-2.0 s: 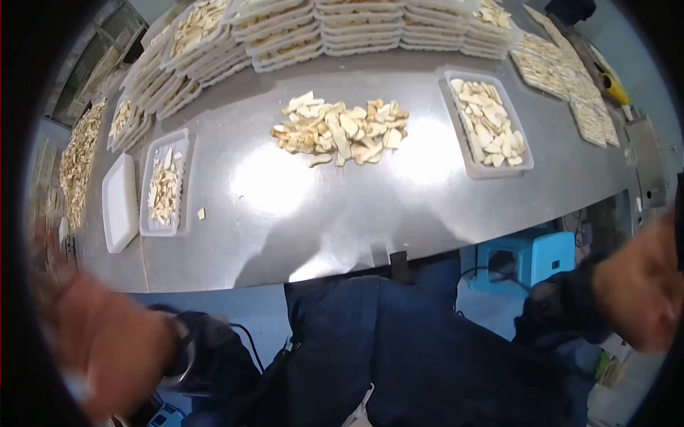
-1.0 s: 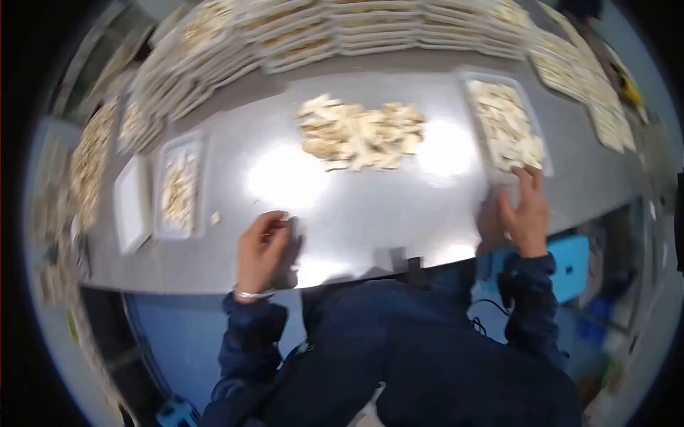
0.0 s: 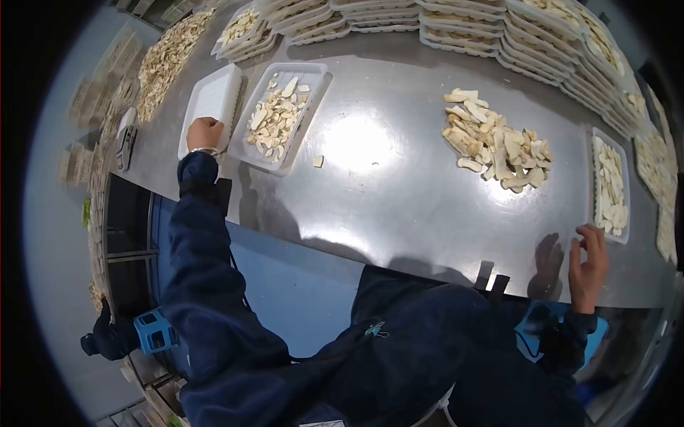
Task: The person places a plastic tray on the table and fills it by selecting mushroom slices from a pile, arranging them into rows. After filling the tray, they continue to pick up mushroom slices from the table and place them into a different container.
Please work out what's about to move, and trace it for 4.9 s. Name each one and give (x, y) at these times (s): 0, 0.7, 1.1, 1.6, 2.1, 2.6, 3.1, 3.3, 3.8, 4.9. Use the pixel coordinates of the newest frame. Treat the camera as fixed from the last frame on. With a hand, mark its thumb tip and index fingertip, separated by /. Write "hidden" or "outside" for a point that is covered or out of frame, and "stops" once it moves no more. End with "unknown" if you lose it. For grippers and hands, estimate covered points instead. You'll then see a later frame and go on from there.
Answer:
translucent ribbed plastic tray: (211, 109) (184, 50) (461, 242) (470, 234) (492, 223) (498, 222) (589, 210) (595, 218) (533, 246) (488, 204)
pile of mushroom slices: (496, 144) (496, 144) (496, 144) (496, 144) (496, 144) (496, 144) (476, 136) (475, 130) (508, 108) (507, 105)
left hand: (219, 123)/(216, 124) (142, 111)/(141, 109) (417, 282)/(420, 278) (318, 170)/(316, 148) (319, 161)/(320, 152) (426, 175)/(428, 161) (500, 237)/(517, 228) (512, 196)/(531, 193) (466, 123)/(486, 113) (406, 235)/(412, 206)
right hand: (579, 242)/(581, 230) (575, 240)/(577, 227) (535, 287)/(543, 259) (504, 295)/(502, 282) (511, 291)/(512, 275) (529, 287)/(529, 277) (589, 303)/(601, 288) (592, 308)/(604, 293) (559, 312)/(564, 300) (550, 269)/(557, 253)

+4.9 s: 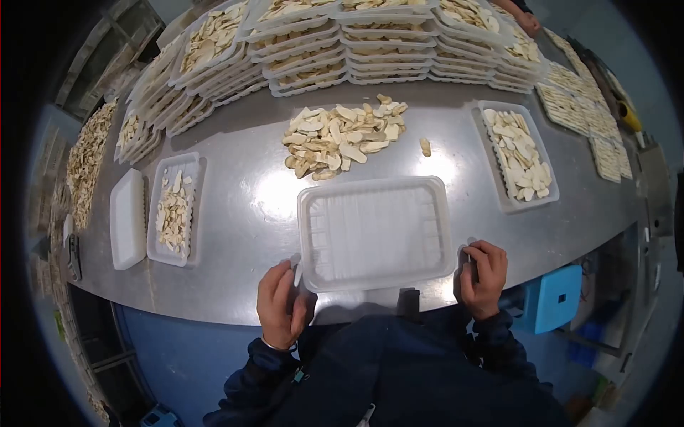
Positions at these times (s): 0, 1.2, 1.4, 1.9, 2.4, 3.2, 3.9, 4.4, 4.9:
translucent ribbed plastic tray: (375, 234) (375, 234) (375, 234) (375, 234) (375, 234) (375, 234) (375, 234) (365, 241) (362, 253)
pile of mushroom slices: (341, 137) (341, 137) (341, 137) (341, 137) (341, 137) (384, 131) (370, 129) stops
left hand: (300, 294)/(291, 268) (301, 298)/(294, 276) (342, 403)/(349, 394) outside outside/(367, 411) (349, 150)/(341, 110) (270, 182)/(280, 158) (300, 283)/(284, 253) (294, 294)/(282, 274)
right hand: (469, 268)/(470, 250) (468, 266)/(468, 249) (469, 268)/(469, 250) (469, 267)/(470, 251) (469, 268)/(469, 251) (471, 269)/(474, 252) (472, 268)/(476, 242) (459, 254)/(453, 231) (381, 162)/(367, 155)

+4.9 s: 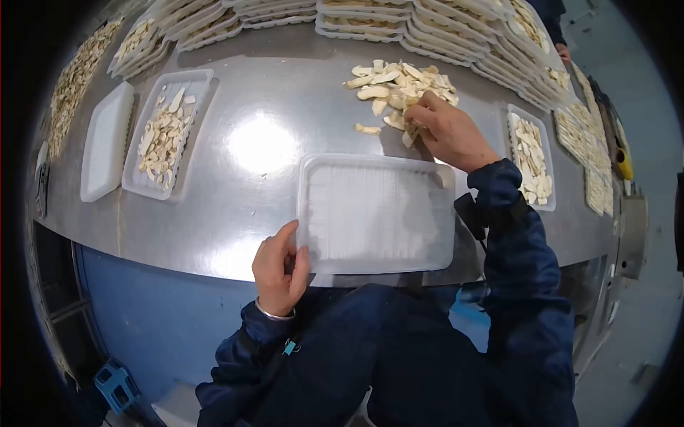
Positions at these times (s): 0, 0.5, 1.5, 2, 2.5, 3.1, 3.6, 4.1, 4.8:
left hand: (301, 249)/(294, 223) (301, 246)/(296, 222) (300, 244)/(297, 221) (300, 244)/(298, 220) (300, 243)/(299, 220) (298, 243)/(297, 221) (242, 180)/(251, 167) (360, 92)/(358, 80) (427, 185)/(426, 181)
right hand: (423, 128)/(411, 117) (434, 138)/(433, 130) (450, 146)/(453, 138) (460, 189)/(462, 179) (445, 201)/(447, 190) (457, 193)/(458, 183) (496, 246)/(500, 245) stops

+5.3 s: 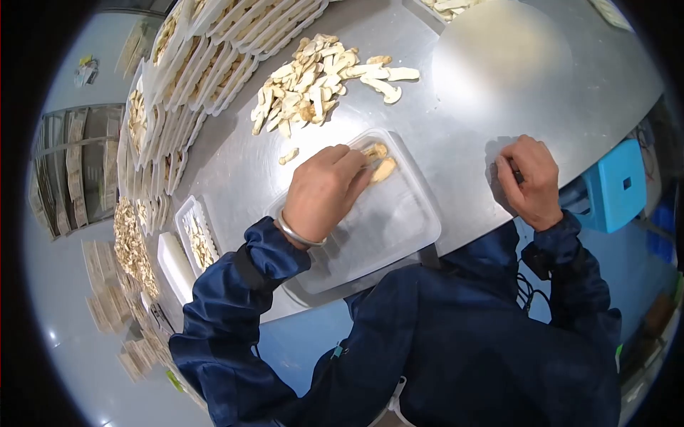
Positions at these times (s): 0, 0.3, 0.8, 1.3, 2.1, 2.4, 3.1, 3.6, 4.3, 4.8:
hooked white mushroom slice: (383, 89) (383, 89) (373, 102) (392, 186) stops
short cream mushroom slice: hidden hidden hidden hidden (349, 139) (347, 180) hidden hidden (405, 201) (400, 190)
left hand: (362, 174)/(362, 166) (363, 89)/(373, 80) (358, 112)/(362, 104) (376, 198)/(377, 191) (354, 141)/(355, 134) (361, 180)/(357, 173) (370, 158)/(366, 150) (370, 173)/(365, 170) (397, 207)/(388, 199) (401, 202)/(389, 194)

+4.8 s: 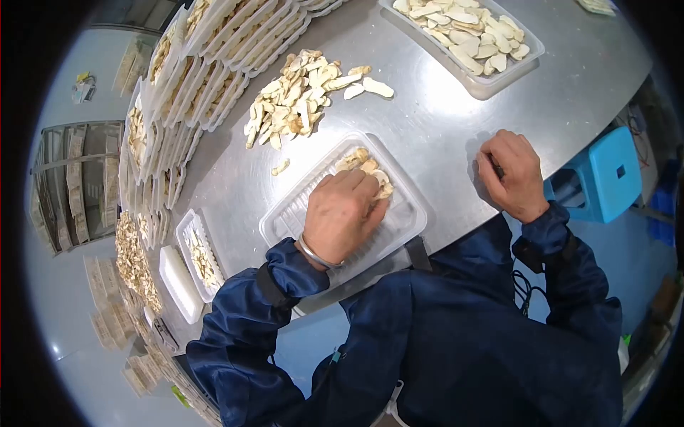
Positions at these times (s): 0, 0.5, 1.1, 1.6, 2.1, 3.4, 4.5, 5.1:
long white mushroom slice: (378, 88) (382, 89) (381, 100) (392, 205) (385, 203) stops
brown-tipped mushroom slice: (359, 72) (359, 72) (359, 72) (359, 72) (359, 72) (371, 87) (401, 215) (402, 209)
left hand: (385, 204)/(372, 197) (369, 97)/(374, 91) (375, 106)/(375, 103) (381, 209)/(383, 204) (335, 91)/(337, 83) (366, 97)/(363, 90) (395, 222)/(387, 214) (405, 217)/(393, 210)

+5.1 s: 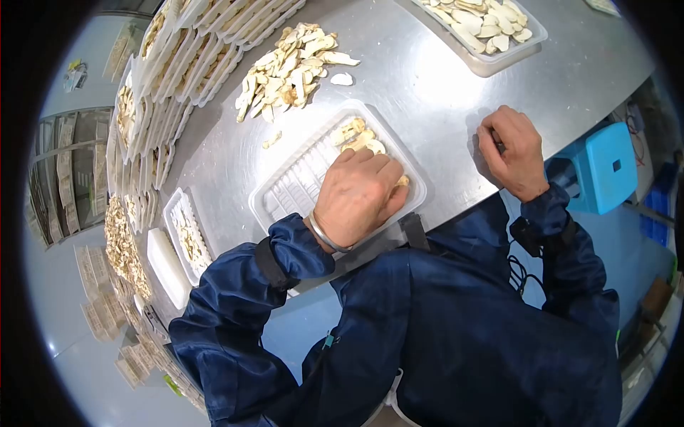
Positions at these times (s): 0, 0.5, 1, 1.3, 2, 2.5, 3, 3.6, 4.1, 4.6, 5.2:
long cream mushroom slice: hidden hidden hidden hidden (357, 214) (361, 217) (354, 189) (358, 198) stops
small brownish mushroom slice: hidden hidden hidden hidden hidden hidden hidden hidden (280, 103) (324, 147) (351, 182)
left hand: (402, 190)/(389, 183) (332, 57)/(338, 50) (321, 60)/(322, 53) (298, 156)/(299, 149) (342, 213)/(339, 203) (349, 225)/(341, 216) (341, 192)/(337, 189) (304, 164)/(304, 154) (275, 111)/(279, 97) (309, 166)/(316, 145) (339, 198)/(333, 181)

